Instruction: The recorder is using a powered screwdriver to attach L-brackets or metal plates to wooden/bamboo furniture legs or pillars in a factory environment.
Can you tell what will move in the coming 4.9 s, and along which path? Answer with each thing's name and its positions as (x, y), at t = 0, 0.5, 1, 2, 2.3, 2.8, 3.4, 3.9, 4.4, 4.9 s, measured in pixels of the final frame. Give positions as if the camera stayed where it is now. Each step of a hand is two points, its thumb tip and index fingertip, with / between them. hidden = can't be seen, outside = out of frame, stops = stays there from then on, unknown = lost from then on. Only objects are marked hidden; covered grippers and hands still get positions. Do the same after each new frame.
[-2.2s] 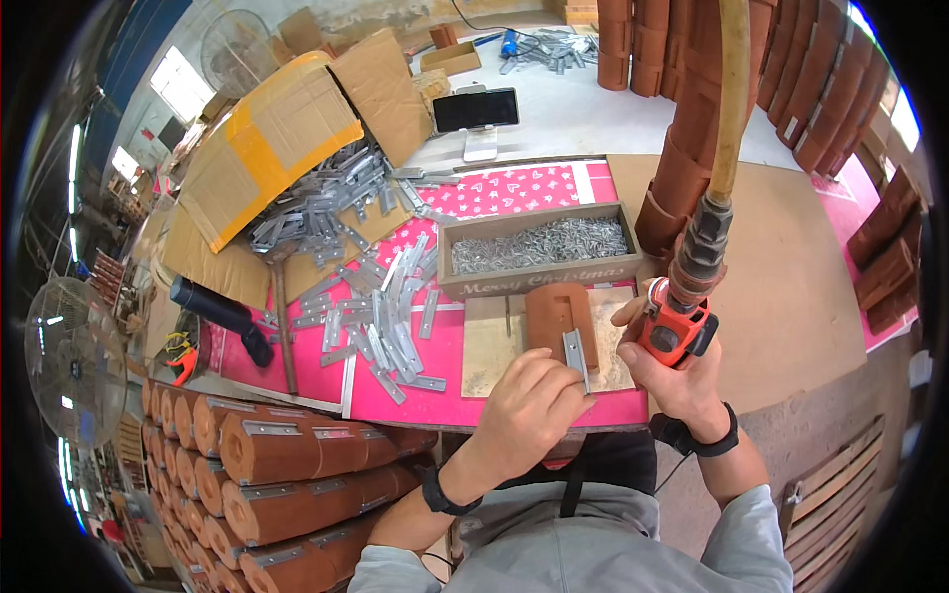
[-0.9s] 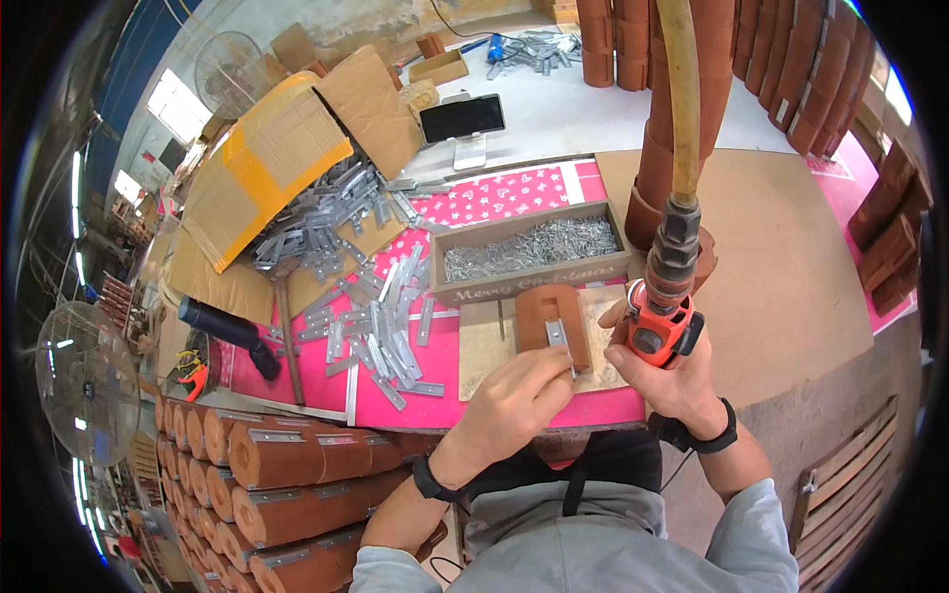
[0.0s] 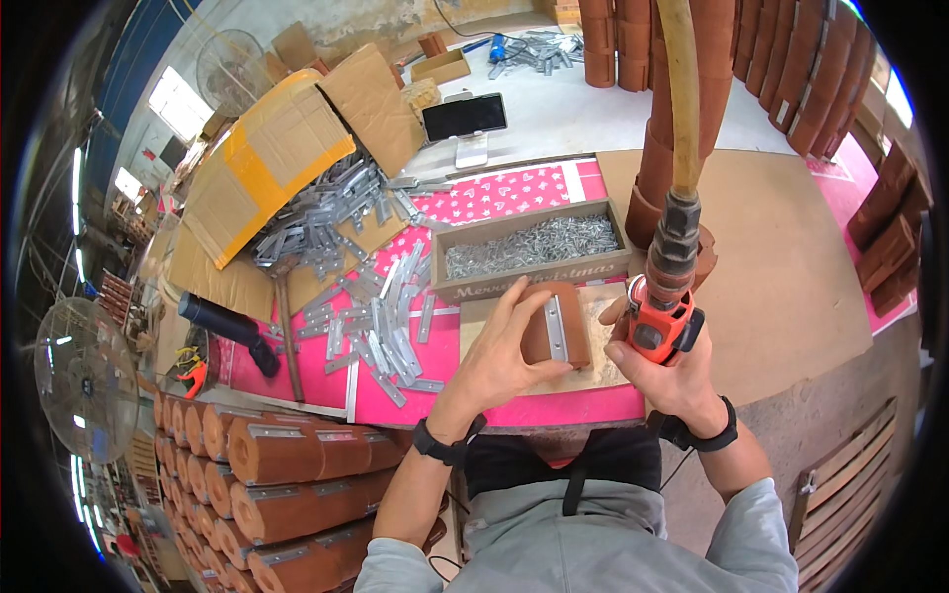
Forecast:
orange pneumatic screwdriver: (658, 322) (651, 302) (657, 259) (635, 219) (635, 217) (602, 187) (578, 200) (564, 196) (530, 193) (532, 196)
left hand: (565, 368)/(547, 296) (566, 368)/(536, 287) (503, 253)/(498, 242) (506, 254)/(503, 251) (503, 244)/(497, 244) (515, 316)/(517, 306) (550, 333)/(539, 301) (552, 331)/(547, 296) (546, 314)/(539, 294) (544, 312)/(539, 292)
right hand: (604, 355)/(627, 293) (600, 328)/(616, 281) (601, 292)/(620, 242) (590, 241)/(598, 210) (584, 244)/(600, 216) (546, 222)/(566, 198) (514, 236)/(530, 195) (506, 233)/(522, 203) (489, 229)/(514, 159) (489, 232)/(518, 156)

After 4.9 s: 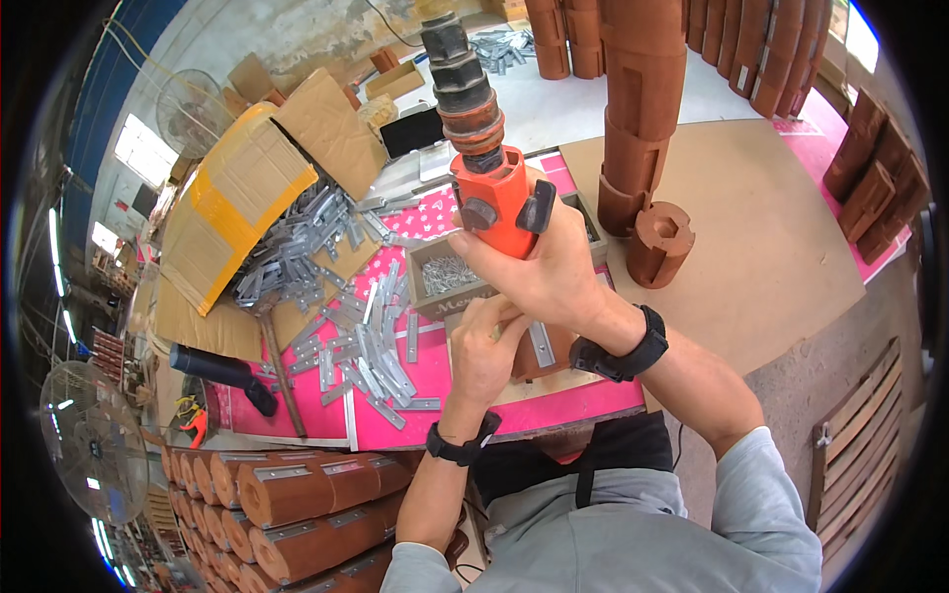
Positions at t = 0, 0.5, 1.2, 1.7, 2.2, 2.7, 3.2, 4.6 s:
orange pneumatic screwdriver: (494, 205) (511, 223) (549, 215) (559, 220) (528, 228) (536, 221) (528, 208) (554, 252)
short brown grooved wooden cylinder: (543, 347) (531, 340) (518, 330) (516, 331) (528, 352) stops
left hand: (527, 315)/(518, 296) (552, 352)/(527, 300) (554, 356)/(529, 296) (555, 354)/(530, 299) (478, 265)/(474, 255) (478, 252)/(471, 256) (480, 325)/(479, 318) (544, 362)/(532, 329)
right hand: (455, 247)/(474, 166) (467, 256)/(483, 204) (492, 251)/(496, 212) (505, 253)/(508, 234) (490, 258)/(494, 223) (489, 254)/(497, 221) (487, 239)/(499, 210) (495, 300)/(497, 243)

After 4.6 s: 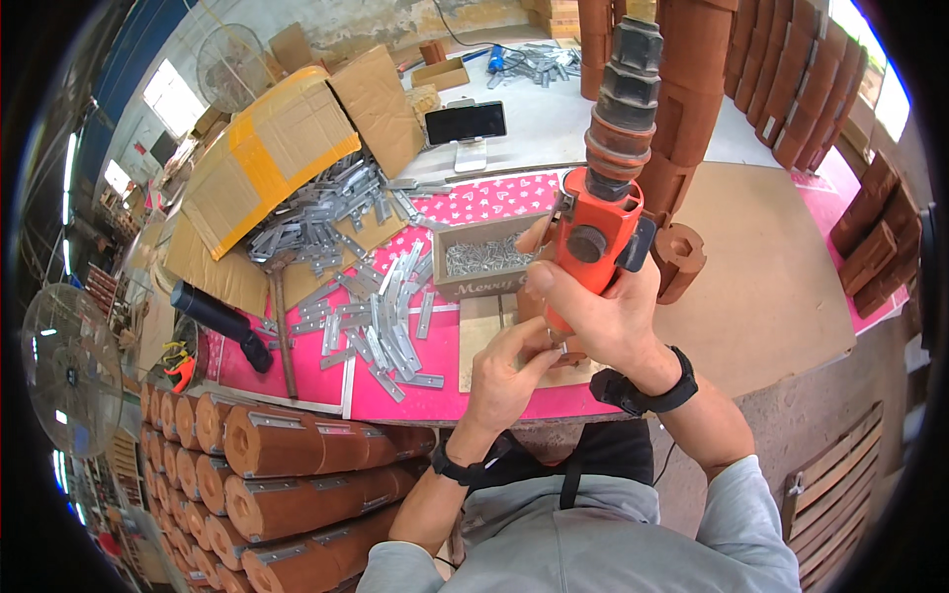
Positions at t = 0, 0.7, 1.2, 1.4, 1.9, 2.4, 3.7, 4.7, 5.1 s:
orange pneumatic screwdriver: (595, 237) (566, 227) (583, 241) (606, 247) (618, 251) (603, 258) (652, 261) (658, 267) (649, 262)
metal bracket plate: (424, 313) (424, 313) (424, 313) (424, 313) (424, 313) (424, 313) (424, 313) (432, 299) (560, 336)
left hand: (554, 353)/(547, 321) (546, 336)/(547, 312) (550, 345)/(549, 312) (563, 362)/(552, 302) (571, 370)/(546, 286) (569, 372)/(537, 285) (553, 383)/(551, 332) (441, 304)/(433, 291) (553, 361)/(552, 358)
right hand: (536, 271)/(546, 221) (516, 261)/(537, 196) (530, 265)/(546, 227) (549, 270)/(562, 225) (549, 277)/(577, 207) (544, 280)/(551, 252) (610, 276)/(624, 235) (613, 283)/(630, 237) (606, 282)/(619, 242)

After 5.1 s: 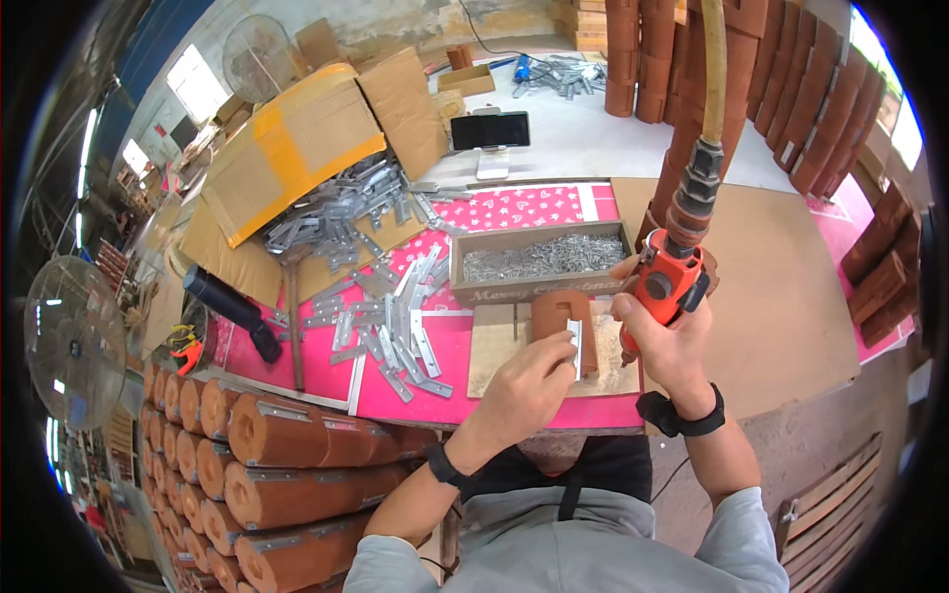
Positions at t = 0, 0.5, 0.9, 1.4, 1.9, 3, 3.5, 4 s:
orange pneumatic screwdriver: (666, 282) (663, 283) (662, 274) (657, 255) (660, 241) (630, 217) (620, 223) (601, 220)
metal bracket plate: (574, 348) (570, 360) (565, 324) (568, 341) stops
left hand: (564, 373)/(564, 370) (571, 407)/(570, 393) (570, 366)/(566, 345) (535, 270)/(530, 267) (528, 248)/(522, 247) (552, 340)/(555, 319) (564, 341)/(561, 311) (562, 335)/(562, 306)
right hand: (623, 298)/(638, 260) (617, 299)/(635, 265) (617, 288)/(632, 255) (614, 273)/(631, 230) (616, 256)/(627, 228) (578, 239)/(588, 207) (565, 246)/(574, 211) (549, 241)/(570, 204)

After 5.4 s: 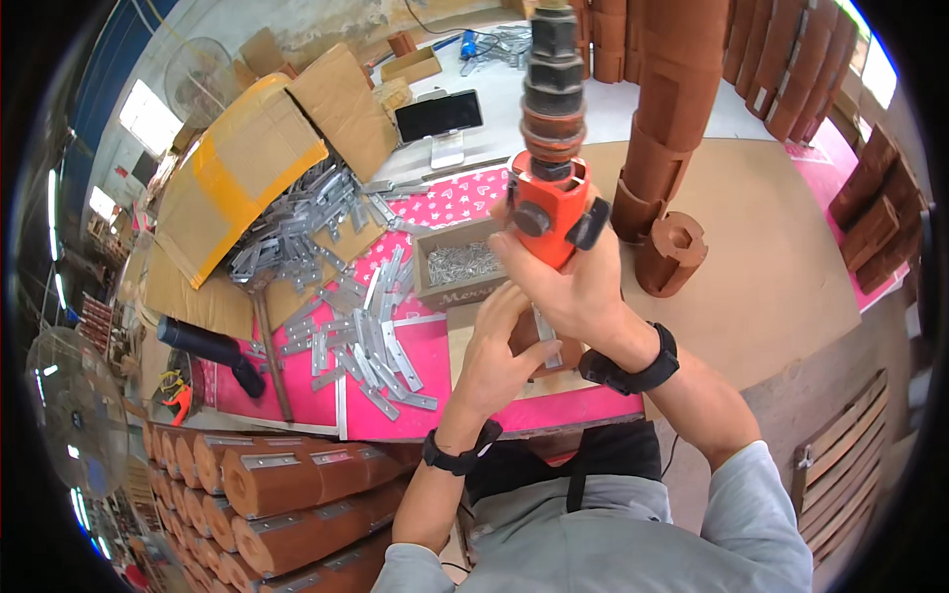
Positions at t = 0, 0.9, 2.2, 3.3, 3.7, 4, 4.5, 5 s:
orange pneumatic screwdriver: (547, 213) (574, 213) (547, 226) (583, 249) (570, 242) (552, 234) (557, 248) (558, 264)
left hand: (551, 344)/(536, 290) (544, 335)/(527, 279) (462, 262)/(455, 265) (546, 357)/(534, 331) (544, 353)/(539, 325) (541, 347)/(538, 323) (541, 348)/(540, 326) (553, 364)/(547, 342)
right hand: (497, 242)/(517, 195) (512, 242)/(527, 210) (498, 251)/(528, 180) (520, 290)/(526, 243) (513, 281)/(520, 230) (505, 273)/(514, 230) (508, 282)/(520, 242) (507, 291)/(519, 247)

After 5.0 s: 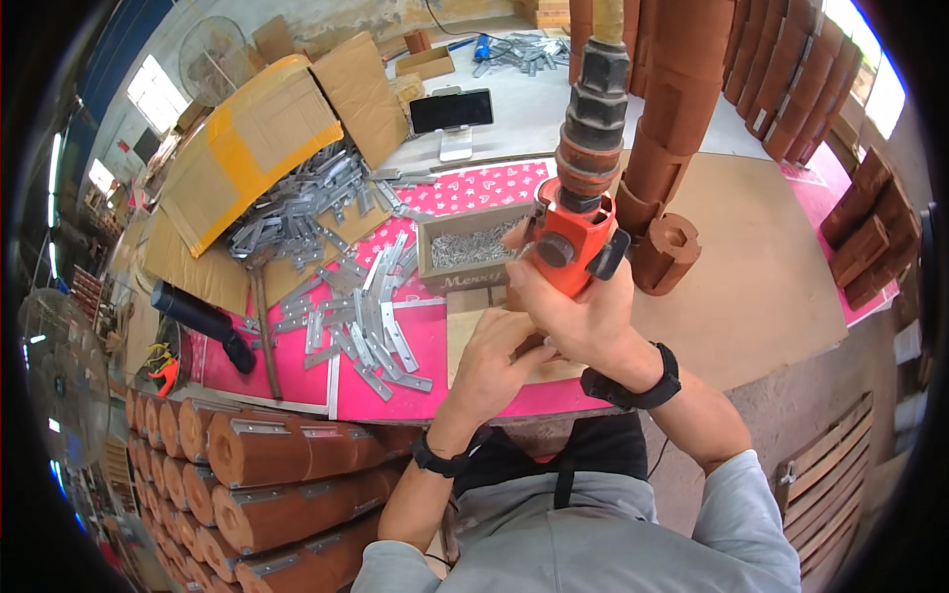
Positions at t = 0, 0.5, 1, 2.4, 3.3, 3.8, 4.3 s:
orange pneumatic screwdriver: (568, 242) (581, 228) (628, 210) (577, 214) (578, 222) (578, 224) (586, 224)
short brown grooved wooden cylinder: (534, 341) (553, 338) (564, 332) (564, 332) (564, 332) (564, 332) (542, 330)
left hand: (552, 349)/(547, 327) (550, 336)/(547, 327) (527, 325)/(535, 308) (539, 333)/(540, 299) (540, 333)/(545, 304) (541, 333)/(545, 310) (557, 357)/(554, 303)
right hand: (518, 265)/(532, 223) (528, 254)/(541, 211) (568, 232)/(579, 195) (520, 250)/(542, 187) (526, 251)/(547, 210) stops

